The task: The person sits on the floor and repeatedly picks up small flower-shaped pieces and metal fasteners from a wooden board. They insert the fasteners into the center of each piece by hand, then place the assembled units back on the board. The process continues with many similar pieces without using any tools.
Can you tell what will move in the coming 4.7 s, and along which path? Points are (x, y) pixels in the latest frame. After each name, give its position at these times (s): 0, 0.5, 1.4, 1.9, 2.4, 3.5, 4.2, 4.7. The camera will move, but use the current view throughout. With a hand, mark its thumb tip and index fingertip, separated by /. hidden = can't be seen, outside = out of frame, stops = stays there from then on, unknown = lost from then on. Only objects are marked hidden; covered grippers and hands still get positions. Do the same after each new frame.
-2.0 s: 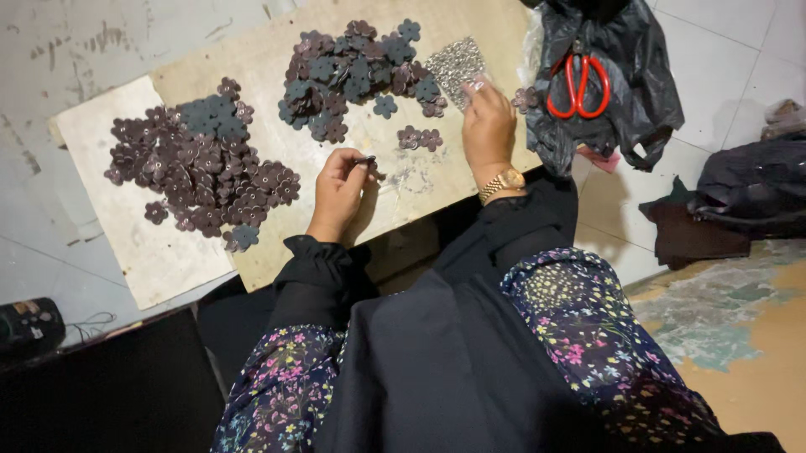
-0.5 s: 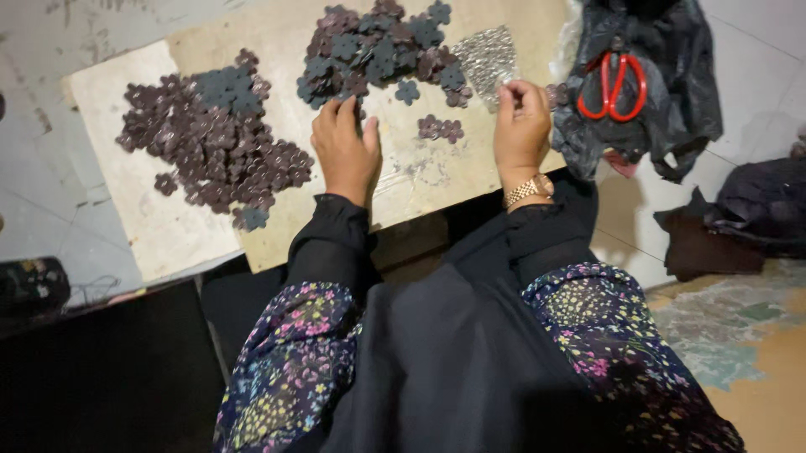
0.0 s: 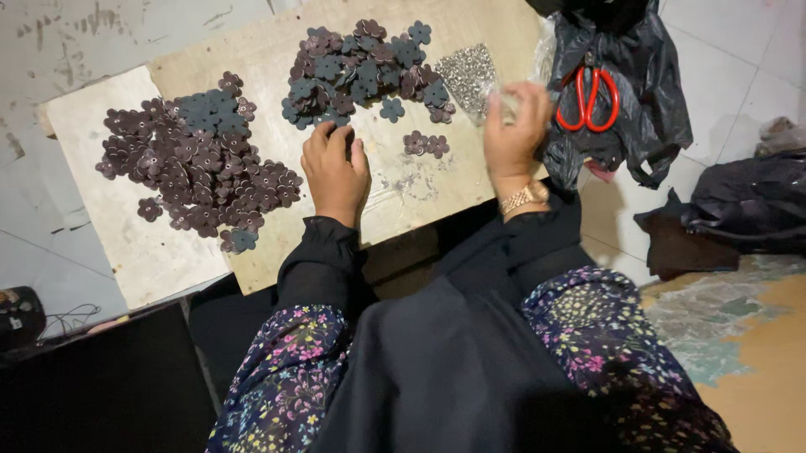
brown flower-shaped piece: (350, 136) (343, 134) (345, 142) (347, 151) (368, 157) (371, 154) (365, 158) (368, 160)
left hand: (358, 144)/(347, 128) (350, 141)/(344, 130) (344, 142)/(336, 135) (345, 160)/(334, 142) (363, 163)/(368, 155) (361, 157)/(367, 153) (363, 157)/(371, 158) (366, 161)/(373, 161)
right hand: (492, 92)/(508, 84) outside (493, 116)/(491, 108) (434, 165)/(438, 148) (490, 125)/(490, 113) (477, 118)/(484, 114) (371, 165)/(362, 153) (373, 170)/(373, 164)

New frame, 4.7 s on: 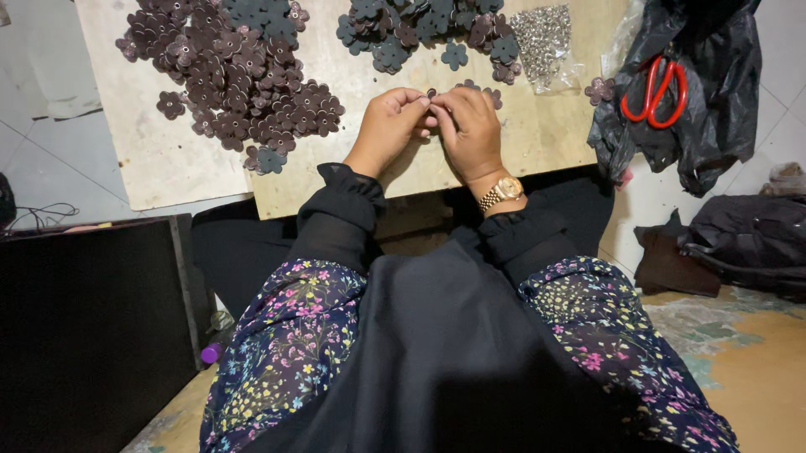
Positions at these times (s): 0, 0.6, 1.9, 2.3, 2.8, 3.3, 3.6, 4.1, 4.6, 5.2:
brown flower-shaped piece: (431, 98) (433, 100) (434, 98) (436, 101) (436, 99) (436, 101) (439, 106) (437, 111) (341, 93) hidden
left hand: (425, 100)/(431, 101) (427, 100)/(433, 104) (425, 99)/(432, 100) (428, 104)/(436, 103) (427, 107)/(435, 105) (430, 111)/(437, 107) (433, 111)/(437, 104) (432, 114)/(438, 110) (334, 97)/(336, 89) (305, 109)/(267, 88)
right hand: (437, 108)/(439, 101) (438, 109)/(441, 105) (440, 109)/(441, 104) (442, 107)/(449, 99) (443, 107)/(448, 102) (444, 109)/(449, 102) (456, 105)/(459, 98) (549, 63)/(557, 44) (540, 68)/(542, 64) (562, 76)/(565, 62)

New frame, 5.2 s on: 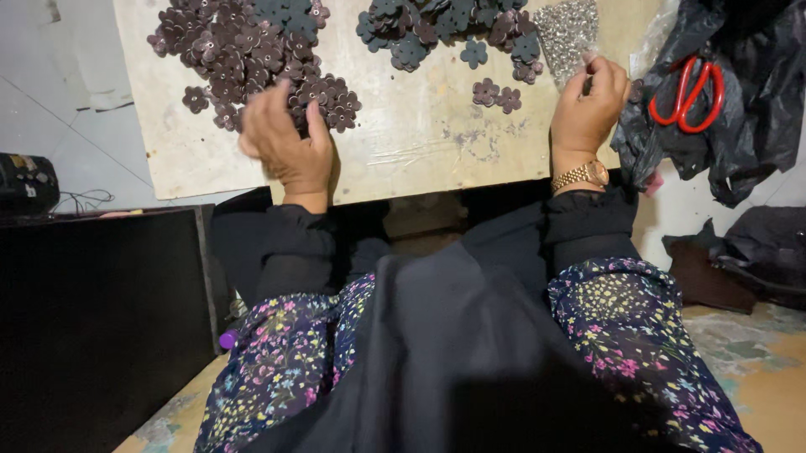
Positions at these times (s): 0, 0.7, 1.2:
brown flower-shaped piece: (486, 92) (486, 92) (443, 90)
left hand: (315, 106)/(278, 84) (493, 98)/(476, 67) (448, 96)/(452, 87)
right hand: (582, 76)/(585, 60) (595, 67)/(605, 56) (499, 96)/(500, 94)

